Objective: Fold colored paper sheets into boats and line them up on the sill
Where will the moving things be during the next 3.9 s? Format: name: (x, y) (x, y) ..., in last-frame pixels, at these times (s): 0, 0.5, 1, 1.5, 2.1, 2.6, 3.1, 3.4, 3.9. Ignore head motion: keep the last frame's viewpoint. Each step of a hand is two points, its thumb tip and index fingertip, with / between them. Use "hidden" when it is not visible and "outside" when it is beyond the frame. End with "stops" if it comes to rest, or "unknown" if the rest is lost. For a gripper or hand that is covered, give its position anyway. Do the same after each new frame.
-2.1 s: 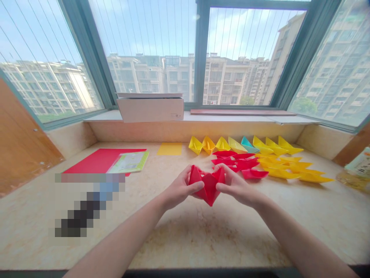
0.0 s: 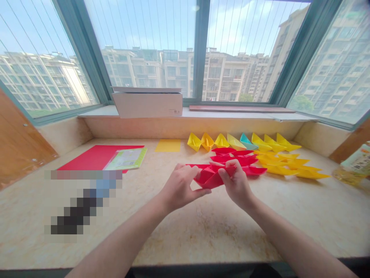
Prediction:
red paper boat: (208, 176) (210, 180) (209, 182) (204, 164) (208, 168) (213, 165) (210, 167) (208, 171) (210, 170)
left hand: (212, 193)/(205, 179) (205, 186)/(212, 181) (205, 183)/(212, 182) (200, 169)/(202, 165) (204, 174)/(206, 173) (213, 177)/(207, 170) (211, 186)/(202, 159) (207, 187)/(210, 167) (205, 183)/(208, 170)
right hand: (220, 169)/(225, 171) (217, 181)/(222, 180) (216, 174)/(217, 168) (207, 179)/(204, 168) (208, 172)/(208, 168) (215, 167)/(217, 165) (216, 174)/(219, 171) (215, 180)/(213, 174) (224, 173)/(224, 166)

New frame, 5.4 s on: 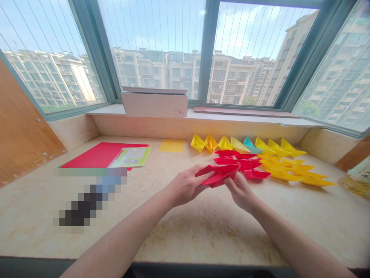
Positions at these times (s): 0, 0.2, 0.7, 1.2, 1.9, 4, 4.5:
red paper boat: (219, 175) (220, 174) (216, 177) (216, 176) (210, 168) (211, 183) (212, 184)
left hand: (209, 186)/(220, 173) (209, 185)/(218, 172) (209, 188)/(212, 167) (211, 187)/(212, 178) (213, 181)/(209, 172) (198, 179)/(202, 180) (200, 184)/(203, 183)
right hand: (223, 177)/(214, 175) (224, 176)/(215, 172) (223, 178)/(216, 169) (223, 177)/(216, 172) (219, 176)/(221, 170) (213, 186)/(211, 186) (209, 190)/(212, 184)

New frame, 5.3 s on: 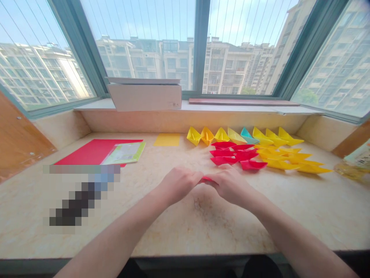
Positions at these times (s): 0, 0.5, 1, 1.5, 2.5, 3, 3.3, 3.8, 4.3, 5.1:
red paper boat: (206, 180) (207, 172) (210, 170) (212, 166) (212, 168) (208, 169) (209, 169) (212, 168) (204, 167) (209, 166)
left hand: (199, 182)/(196, 183) (197, 179)/(196, 184) (213, 182)/(210, 186) (214, 181)/(209, 185) (213, 187)/(209, 187) (210, 173)/(208, 181) (211, 175)/(208, 182) (211, 180)/(208, 187) (208, 173)/(207, 184) (209, 169)/(205, 182)
right hand: (207, 181)/(209, 187) (216, 165)/(214, 155) (216, 159)/(208, 168) (207, 168)/(205, 164) (222, 161)/(205, 169) (224, 157)/(217, 171) (225, 160)/(213, 170) (225, 159)/(211, 161) (224, 158)/(209, 158) (215, 161)/(213, 173)

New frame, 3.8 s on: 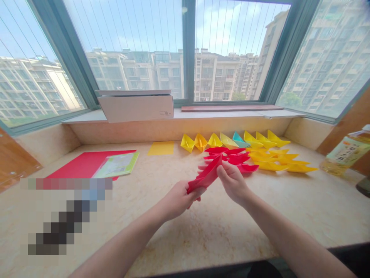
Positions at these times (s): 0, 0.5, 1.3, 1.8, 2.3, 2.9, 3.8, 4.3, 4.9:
red paper boat: (205, 175) (198, 175) (202, 174) (198, 169) (196, 171) (203, 178) (188, 193) (192, 195) (189, 198)
left hand: (205, 188)/(203, 195) (202, 182)/(202, 193) (202, 177)/(199, 191) (194, 172)/(196, 190) (199, 186)/(193, 160) (195, 183)/(194, 165) (190, 184)/(188, 179) unknown
right hand: (217, 166)/(204, 168) (215, 165)/(202, 166) (208, 169)/(206, 181) (197, 178)/(192, 171) (201, 180)/(199, 167) (203, 182)/(202, 168) (211, 174)/(203, 167) (209, 168)/(202, 165) (201, 178)/(199, 165)

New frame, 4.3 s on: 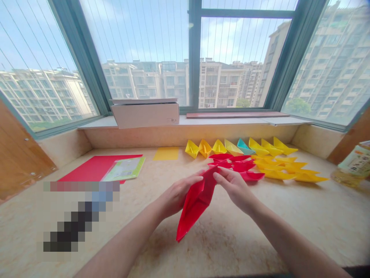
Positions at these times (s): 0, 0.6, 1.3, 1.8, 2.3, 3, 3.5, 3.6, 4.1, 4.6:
red paper boat: (197, 201) (194, 203) (198, 206) (195, 209) (202, 176) (196, 188) (195, 189) (195, 189) (191, 183) (193, 173)
right hand: (214, 174)/(206, 171) (206, 184)/(204, 171) (211, 189)/(206, 175) (207, 181)/(203, 171) (219, 169)/(219, 173) (213, 185)/(216, 192) (213, 185)/(216, 191) (212, 185)/(215, 190) (208, 199)/(200, 183) (205, 185)/(203, 186)

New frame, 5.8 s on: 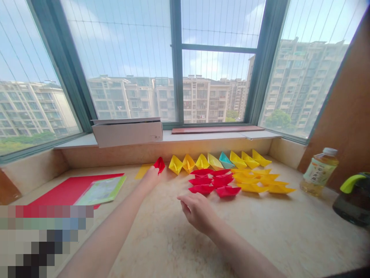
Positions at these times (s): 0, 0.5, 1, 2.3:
left hand: (163, 173)/(160, 173) (174, 171)/(176, 167) (192, 167)/(193, 168) (182, 200)/(184, 201)
right hand: (183, 205)/(176, 202) (181, 207)/(175, 208) (186, 199)/(180, 197) (199, 190)/(196, 185)

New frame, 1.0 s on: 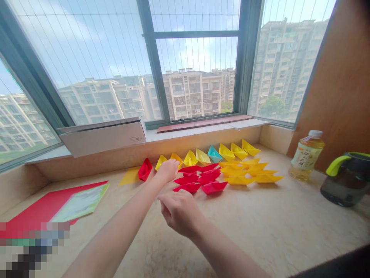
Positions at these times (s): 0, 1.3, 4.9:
left hand: (178, 167)/(179, 167) (165, 204)/(168, 204) outside
right hand: (165, 205)/(158, 203) (183, 191)/(180, 186) (189, 201)/(189, 197)

